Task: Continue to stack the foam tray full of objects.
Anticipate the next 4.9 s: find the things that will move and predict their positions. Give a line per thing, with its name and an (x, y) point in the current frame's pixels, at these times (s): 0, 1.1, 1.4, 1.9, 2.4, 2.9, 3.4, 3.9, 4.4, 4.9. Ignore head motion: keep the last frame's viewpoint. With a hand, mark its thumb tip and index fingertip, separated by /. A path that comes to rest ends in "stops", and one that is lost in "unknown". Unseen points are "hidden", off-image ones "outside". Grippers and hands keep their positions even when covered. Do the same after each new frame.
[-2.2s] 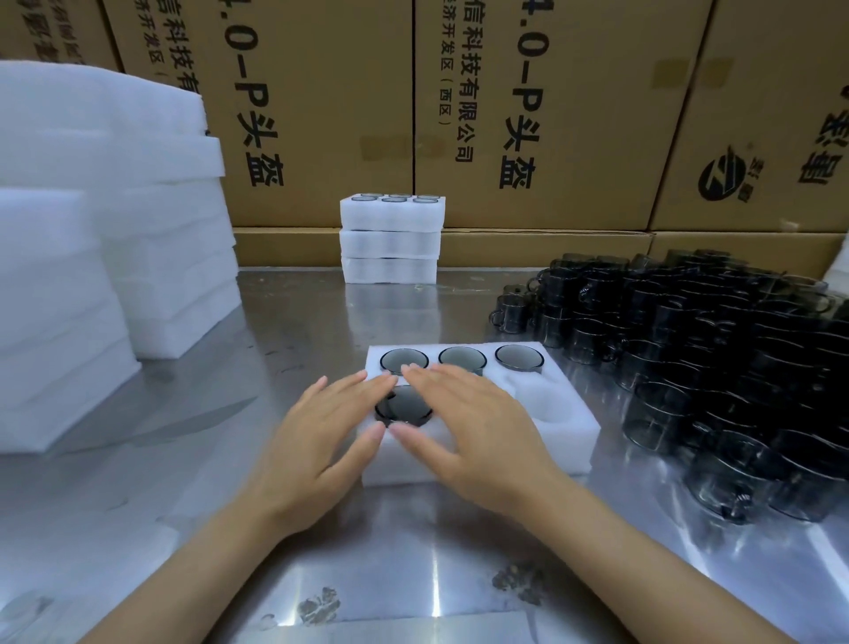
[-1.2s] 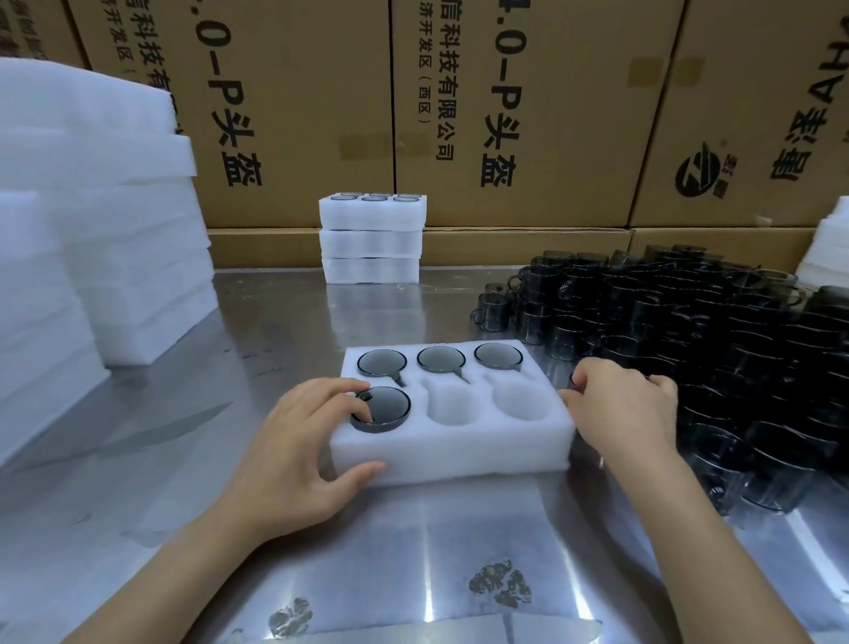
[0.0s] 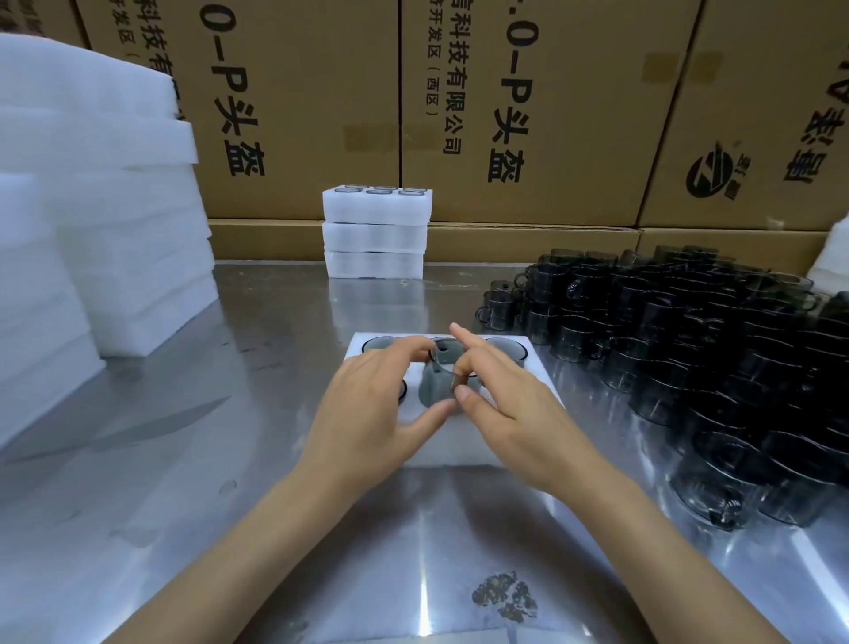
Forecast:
smoky glass mug: (444, 374) (448, 398) (452, 396) stops
smoky glass mug: (659, 392) (659, 392) (659, 392) (637, 391) (618, 390) (524, 356) (521, 381) (522, 382) (512, 393) (505, 371)
left hand: (456, 403)/(438, 351) (446, 447)/(441, 388) (443, 445)/(442, 389) (383, 387)/(399, 373) (437, 421)/(442, 405) (432, 419)/(441, 405) (431, 420)/(442, 404) (501, 423)/(502, 341) (524, 434)/(512, 362) (378, 346)/(350, 336)
right hand: (458, 385)/(456, 392) (446, 414)/(432, 357) (443, 407)/(435, 353) (615, 379)/(639, 366) (603, 369)/(590, 371) (547, 355)/(537, 352) (510, 379)/(508, 370) (556, 353)/(536, 311) (525, 397)/(500, 351) (553, 371)/(557, 411)

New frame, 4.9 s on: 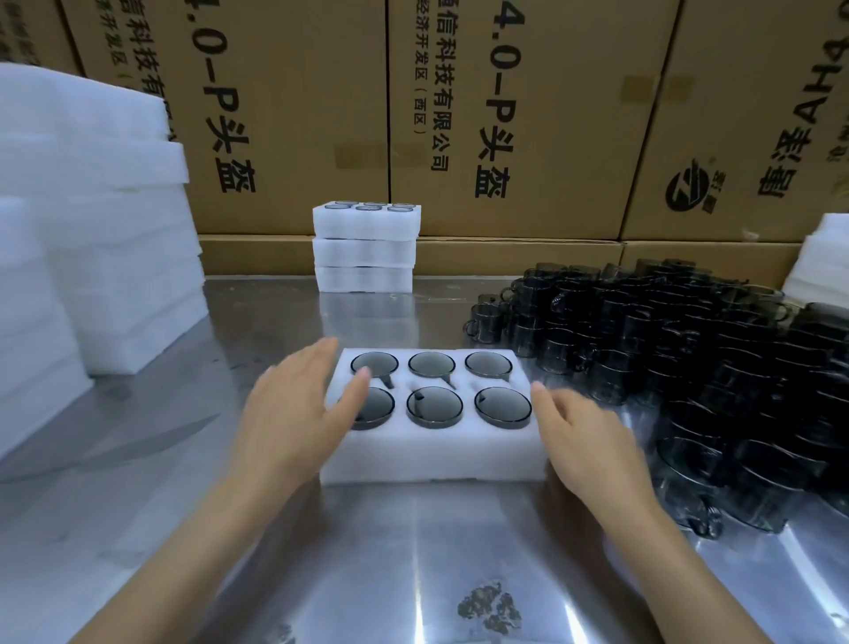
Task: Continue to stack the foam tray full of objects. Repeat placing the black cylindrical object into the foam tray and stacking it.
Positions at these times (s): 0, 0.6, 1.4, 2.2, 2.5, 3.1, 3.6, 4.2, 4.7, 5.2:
white foam tray: (432, 418) (408, 373) (369, 165) (364, 192) stops
white foam tray: (16, 234) (16, 234) (16, 234) (16, 234) (16, 234) (16, 234) (16, 234) (16, 234) (16, 234) outside
left hand: (366, 363)/(339, 352) (348, 368)/(359, 349) (304, 285)/(308, 284) (314, 277)/(304, 271) (322, 280)/(300, 269) (336, 287)/(329, 262) (320, 287)/(311, 272) (347, 362)/(355, 348) (396, 488)/(411, 488) (56, 256)/(44, 200)
right hand: (536, 384)/(541, 423) (488, 374)/(492, 387) (413, 155)/(424, 176) (418, 209)/(434, 218) (396, 227)/(421, 226) (381, 245)/(417, 229) (392, 276)/(417, 269) (410, 351)/(395, 347) (389, 431)/(374, 428) (392, 437)/(374, 448)

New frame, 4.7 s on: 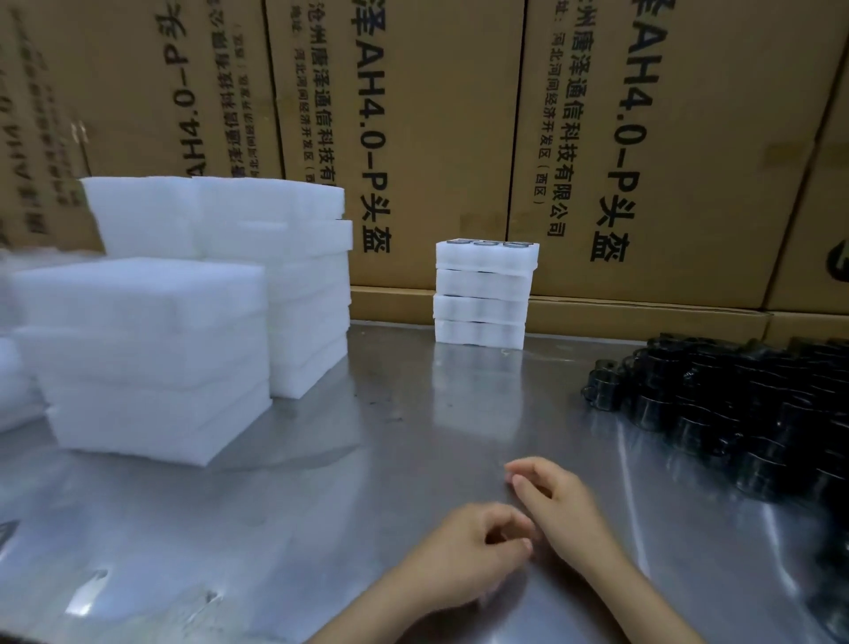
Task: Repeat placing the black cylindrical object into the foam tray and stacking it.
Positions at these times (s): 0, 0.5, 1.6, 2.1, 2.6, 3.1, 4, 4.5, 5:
white foam tray: (139, 292) (134, 296) (547, 527) (565, 505) (577, 503) (582, 502) (595, 515) (598, 512) (594, 499)
smoky glass mug: (761, 470) (761, 470) (761, 470) (761, 470) (761, 470) (730, 468) (548, 419) (511, 437) (504, 432)
left hand: (525, 541)/(539, 544) (286, 310)/(285, 271) (400, 548)/(454, 526) (477, 446)/(453, 418) (479, 436)/(476, 418) (481, 425)/(491, 430) (483, 425)/(489, 418) (489, 430)/(509, 441) (487, 424)/(493, 439)
right hand: (513, 485)/(500, 479) (517, 490)/(502, 498) (639, 431)/(604, 448) (648, 473)/(646, 497) (701, 461)/(716, 435) (706, 446)/(736, 455) (542, 377)/(565, 411) (495, 386)/(514, 409) (489, 378)/(508, 403)

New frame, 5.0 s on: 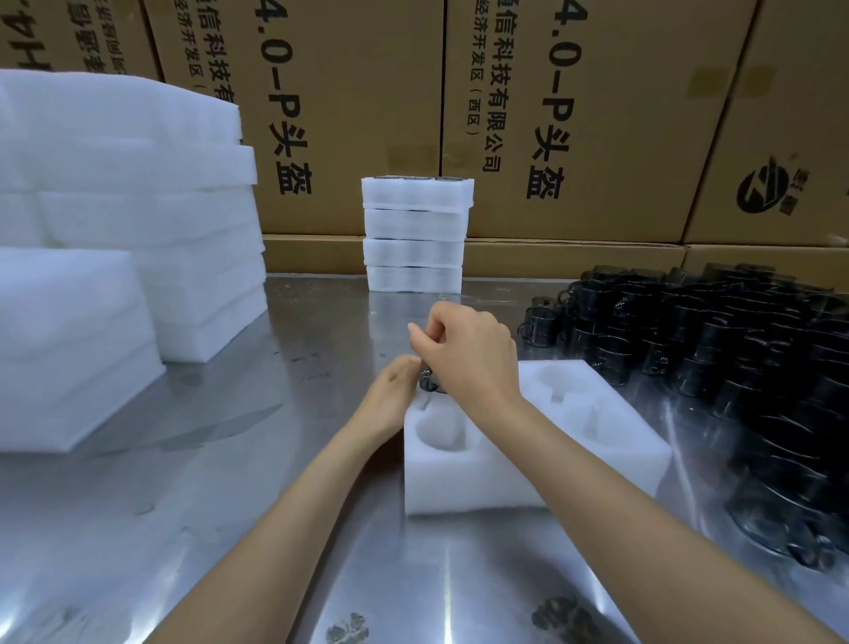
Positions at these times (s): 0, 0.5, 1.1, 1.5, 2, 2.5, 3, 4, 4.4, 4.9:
white foam tray: (531, 436) (529, 436) (530, 438) (530, 438) (522, 440) (517, 437) stops
smoky glass mug: (612, 357) (612, 357) (612, 357) (612, 357) (612, 357) (616, 366) (607, 302) (502, 367) stops
left hand: (420, 371)/(427, 386) (406, 355)/(439, 372) (429, 367)/(451, 355) (446, 388)/(453, 351) (428, 395)/(431, 372) (417, 380)/(430, 363) (412, 370)/(437, 366) (410, 358)/(439, 368) (412, 358)/(442, 369) (473, 341)/(499, 321)
right hand: (418, 319)/(438, 345) (398, 342)/(427, 364) (445, 391)/(426, 370) (439, 389)/(422, 367) (596, 370)/(606, 397) (597, 371)/(610, 362) (584, 302)/(634, 262) (478, 354)/(507, 353) (468, 352)/(498, 344) (536, 372)/(508, 333)

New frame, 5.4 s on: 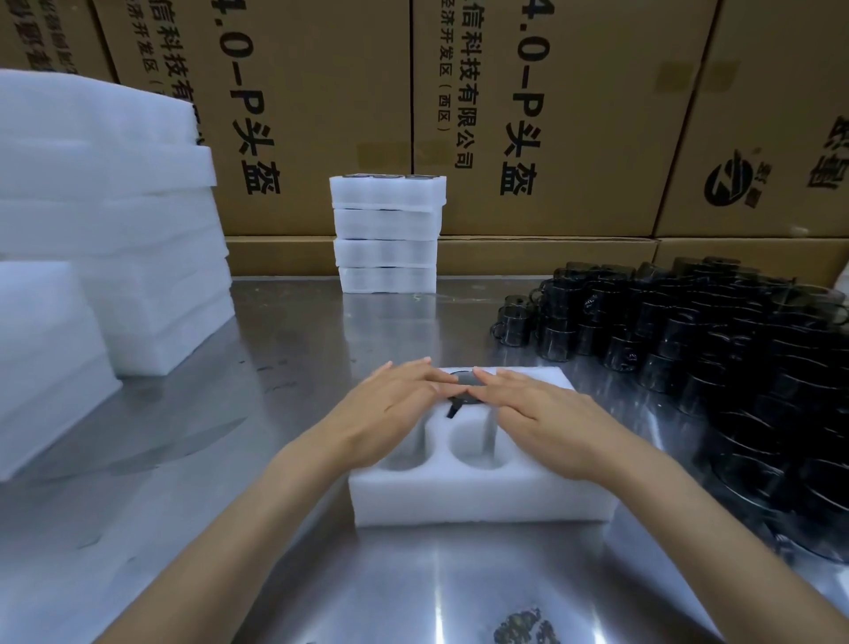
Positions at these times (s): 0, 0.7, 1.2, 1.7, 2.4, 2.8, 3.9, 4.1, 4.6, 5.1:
smoky glass mug: hidden (687, 337) (680, 339) (588, 329) (532, 382) stops
smoky glass mug: (754, 508) (754, 508) (754, 508) (754, 508) (754, 508) hidden hidden hidden (756, 490) (470, 429)
left hand: (430, 377)/(472, 387) (360, 348)/(387, 346) (356, 350)/(392, 358) (357, 351)/(393, 363) (371, 352)/(401, 362) (389, 329)/(420, 317) (451, 358)/(457, 372) (391, 362)/(416, 384) (351, 373)/(385, 380) (361, 375)/(392, 382)
right hand: (499, 401)/(453, 379) (582, 342)/(586, 313) (644, 326)/(693, 303) (584, 309)/(594, 326) (494, 351)/(520, 369) (557, 319)/(534, 325) (630, 395)/(625, 370) (675, 406)/(671, 383) (693, 487)/(715, 437) (476, 427)/(461, 409)

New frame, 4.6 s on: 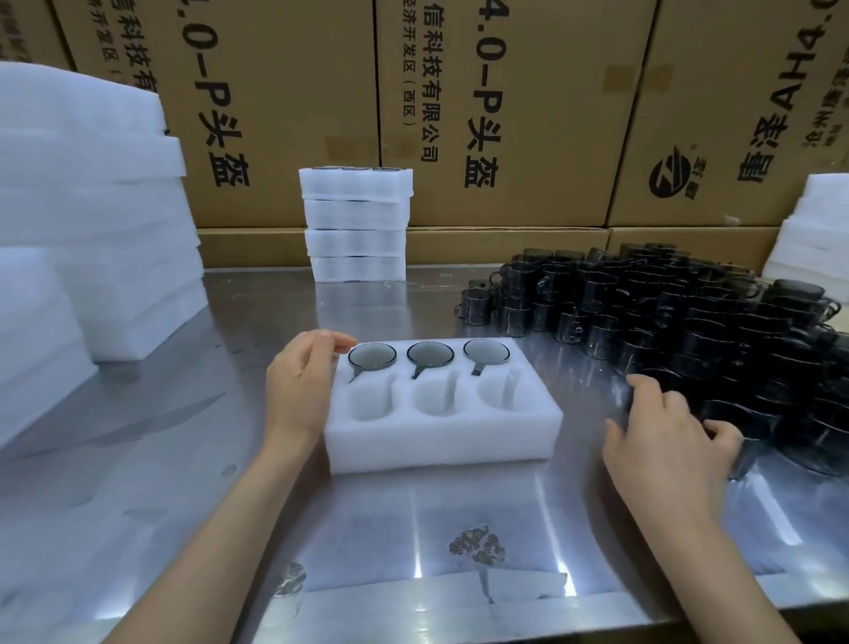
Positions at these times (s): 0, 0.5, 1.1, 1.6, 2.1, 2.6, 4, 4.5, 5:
smoky glass mug: (653, 414) (420, 365) (362, 389) (367, 387) stops
smoky glass mug: (738, 436) (738, 436) (738, 436) (738, 436) (738, 436) (738, 436) (738, 436) (738, 436) (670, 419)
left hand: (325, 341)/(356, 348) (334, 343)/(362, 349) (358, 353)/(383, 361) (355, 351)/(377, 361) (355, 345)/(374, 364) (339, 338)/(368, 354) (386, 427)/(375, 359) stops
right hand: (617, 427)/(636, 386) (433, 377)/(419, 362) (380, 404)/(361, 393) (431, 384)/(406, 327) (421, 405)/(388, 329) (408, 396)/(384, 325) (478, 392)/(501, 348) (628, 427)/(657, 391) (628, 422)/(647, 375)

